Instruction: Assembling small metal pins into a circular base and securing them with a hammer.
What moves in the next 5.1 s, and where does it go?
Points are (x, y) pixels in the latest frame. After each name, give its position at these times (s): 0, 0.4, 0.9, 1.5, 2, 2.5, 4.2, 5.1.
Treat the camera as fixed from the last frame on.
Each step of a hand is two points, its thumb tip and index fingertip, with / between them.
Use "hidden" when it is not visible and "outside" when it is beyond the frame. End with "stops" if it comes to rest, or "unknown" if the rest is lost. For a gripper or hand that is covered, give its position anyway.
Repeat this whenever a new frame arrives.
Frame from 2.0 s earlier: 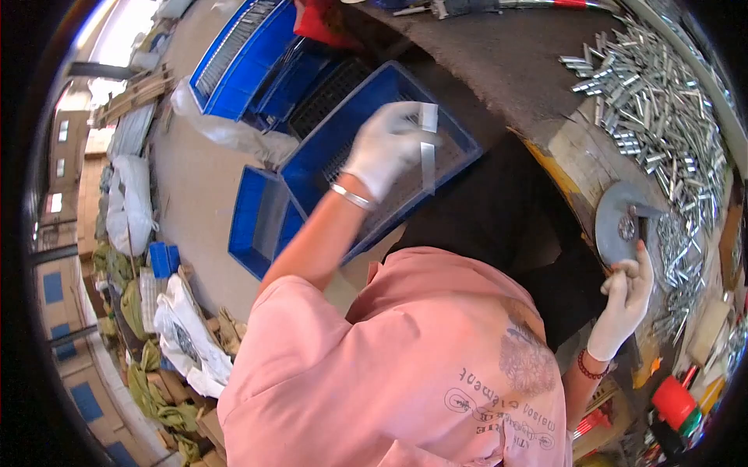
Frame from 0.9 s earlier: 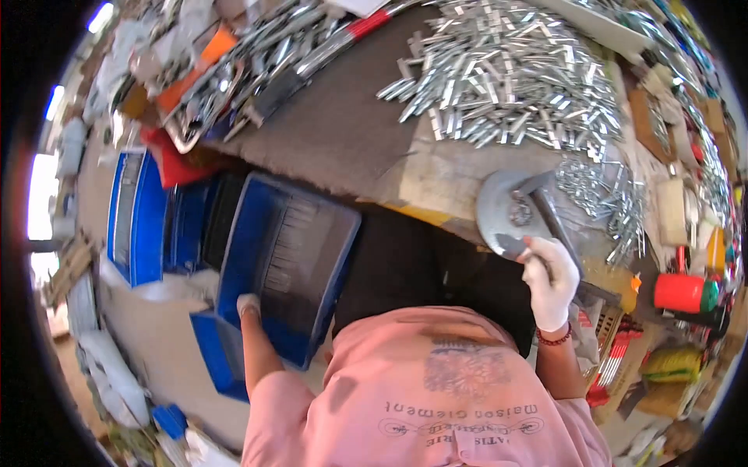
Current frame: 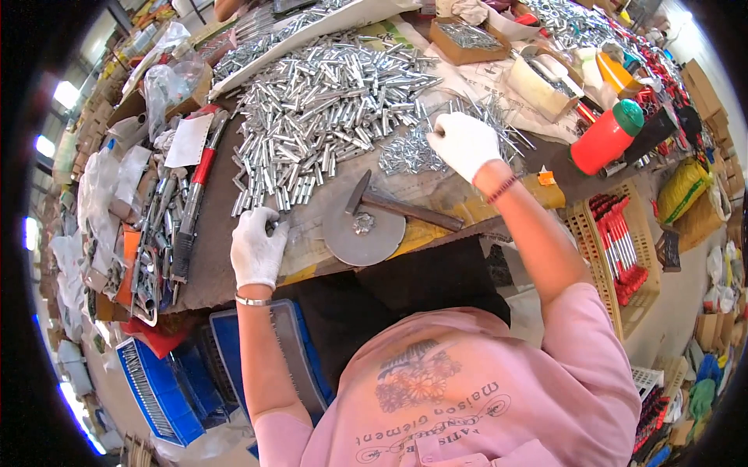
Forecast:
hammer: (397, 207) (397, 207) (397, 207) (397, 207) (397, 207) (397, 207) (397, 207) (376, 241)
short metal cylinder: (271, 225) (321, 242) (350, 247) (358, 247) (354, 251) (355, 250) (355, 246) (347, 250)
thin metal rod: hidden hidden (367, 243) (367, 244) (384, 239) (384, 238) hidden (395, 230)
small metal rivet pin: hidden hidden hidden hidden hidden (433, 166) (358, 243) hidden
left hand: (282, 226)/(274, 221) (318, 248)/(314, 235) (349, 255)/(344, 247) (354, 257)/(351, 248) (351, 258)/(348, 248) (352, 258)/(349, 248) (352, 258)/(351, 248) (343, 254)/(345, 246)
right hand: (435, 138)/(443, 137) (430, 145)/(434, 142) (387, 238)/(385, 237) (382, 242)/(379, 242) (461, 158)/(459, 151) (440, 166)/(440, 163) (366, 243)/(366, 238) (423, 252)/(390, 241)

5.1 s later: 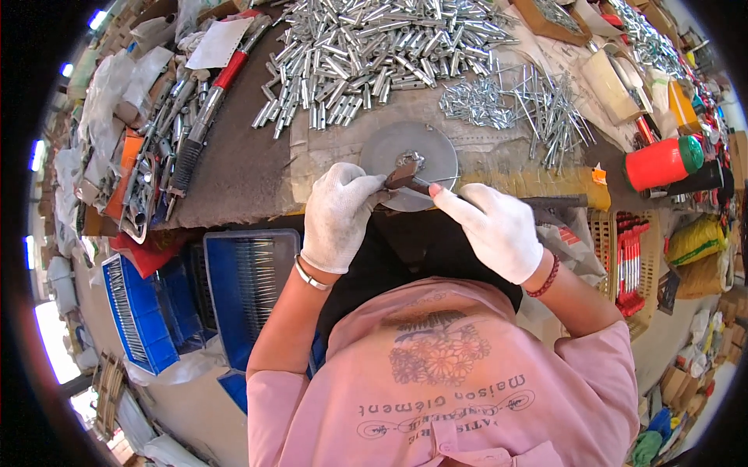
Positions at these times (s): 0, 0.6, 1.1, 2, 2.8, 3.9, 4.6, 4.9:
hammer: (423, 187) (440, 153) stops
short metal cylinder: (382, 188) (389, 195) (380, 203) hidden hidden hidden hidden hidden
thin metal rod: (442, 180) (416, 207) (398, 239) hidden hidden hidden hidden hidden
short metal cylinder: hidden hidden hidden hidden hidden (338, 118) (385, 189) (383, 185)
thin metal rod: hidden hidden hidden hidden hidden hidden (430, 183) (409, 187)
left hand: (376, 192)/(381, 183) (381, 200)/(380, 181) (375, 221)/(356, 190) (261, 352)/(259, 350) (243, 341)/(247, 341) (340, 122)/(340, 114) (378, 194)/(377, 188) (385, 196)/(382, 183)
right hand: (469, 213)/(440, 191) (439, 221)/(447, 213) (408, 267)/(405, 254) (470, 175)/(460, 156) (461, 172)/(453, 161) (472, 191)/(471, 178) (457, 183)/(451, 180) (436, 189)/(430, 187)

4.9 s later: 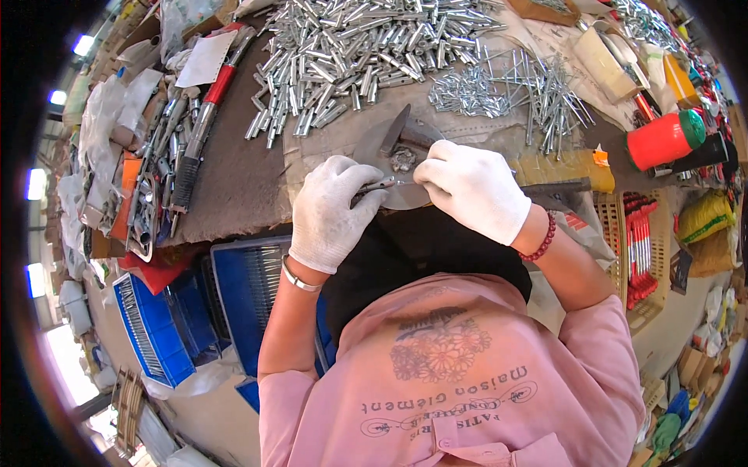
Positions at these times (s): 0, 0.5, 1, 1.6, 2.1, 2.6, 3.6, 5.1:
hammer: (421, 140) (421, 140) (421, 140) (421, 140) (421, 140) (421, 140) (429, 153) (447, 156)
thin metal rod: (406, 183) (404, 183) (420, 180) (424, 180) hidden hidden (418, 189) (301, 353)
left hand: (381, 194)/(377, 182) (381, 195)/(379, 186) (380, 197)/(378, 189) (380, 198)/(380, 191) (385, 196)/(382, 189) (385, 194)/(380, 189) (382, 199)/(379, 189) (275, 346)/(271, 341)
right hand: (433, 184)/(426, 182) (425, 182)/(419, 183) (516, 119)/(518, 118) (513, 119)/(514, 119) (412, 181)/(412, 181) (422, 178)/(413, 167) (446, 198)/(449, 183) (414, 245)/(402, 239)

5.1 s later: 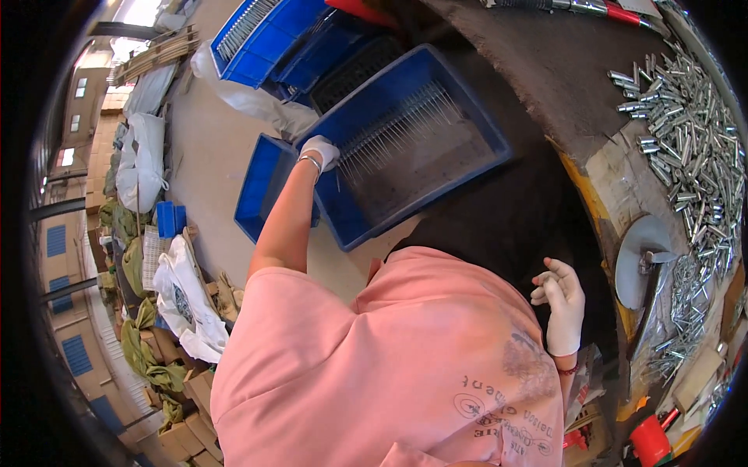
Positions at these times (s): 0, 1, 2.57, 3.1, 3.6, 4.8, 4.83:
left hand: (331, 152)/(331, 145) (322, 151)/(325, 152) (601, 75)/(603, 64) (643, 120)/(634, 102) (644, 62)/(642, 58) (667, 207)/(671, 202) (668, 206)/(673, 202)
right hand: (549, 278)/(546, 260) (547, 279)/(543, 263) (537, 296)/(535, 278) (537, 296)/(536, 279) (604, 282)/(615, 281) stops

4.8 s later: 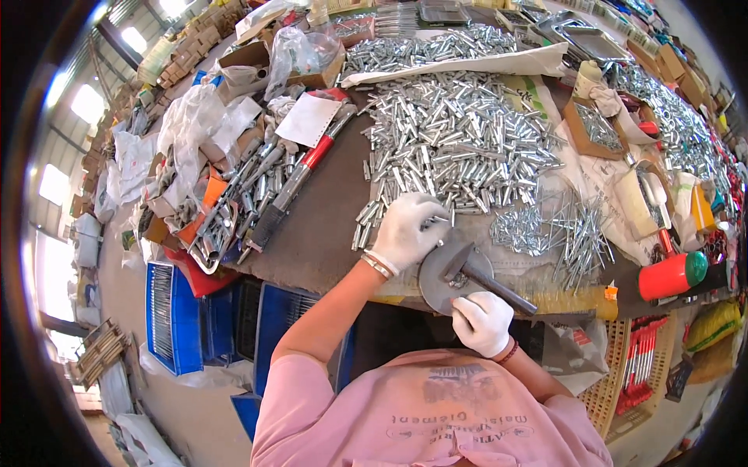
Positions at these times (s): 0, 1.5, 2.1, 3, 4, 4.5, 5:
short metal cylinder: hidden hidden hidden hidden (383, 265) (401, 277) (416, 279)
left hand: (443, 225)/(442, 219) (371, 174)/(368, 165) (368, 169)/(367, 163) (387, 234)/(393, 217) (380, 268)/(375, 265) (403, 280)/(395, 267) (413, 286)/(414, 280)
right hand: (456, 309)/(456, 304) (455, 304)/(454, 301) (448, 307)/(450, 304) (546, 275)/(548, 269) (488, 295)/(486, 295) (482, 299)/(480, 298) (480, 297)/(478, 296)

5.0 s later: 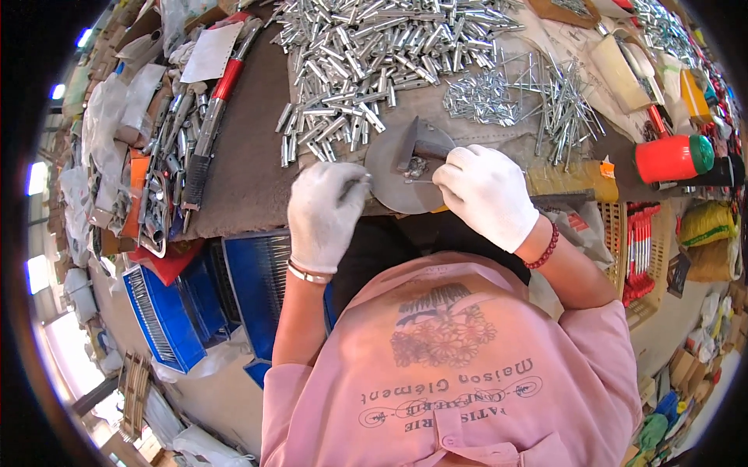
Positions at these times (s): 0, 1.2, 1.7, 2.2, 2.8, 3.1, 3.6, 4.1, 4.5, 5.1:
hammer: (430, 148) (430, 148) (430, 148) (430, 148) (430, 148) (430, 148) (430, 148) (430, 148) (430, 148) (438, 188)
short metal cylinder: (363, 179) (399, 186) (395, 191) (395, 191) (397, 193) (395, 182) (403, 197) (402, 184) (400, 188) (397, 188)
small metal rivet pin: hidden hidden hidden hidden hidden hidden (475, 112) (404, 182) (403, 187) hidden
left hand: (362, 188)/(360, 180) (391, 194)/(390, 186) (389, 199)/(387, 191) (389, 198)/(388, 191) (391, 202)/(392, 195) (388, 191)/(389, 188) (394, 205)/(396, 200) (396, 193)/(390, 188) stops
right hand: (449, 185)/(446, 184) (446, 181)/(445, 183) (527, 125)/(526, 123) (510, 119)/(508, 115) (491, 133)/(490, 133) (481, 123)/(484, 124) (487, 116)/(487, 112) (418, 179)/(413, 178) (421, 191)/(412, 182) (471, 195)/(446, 171)

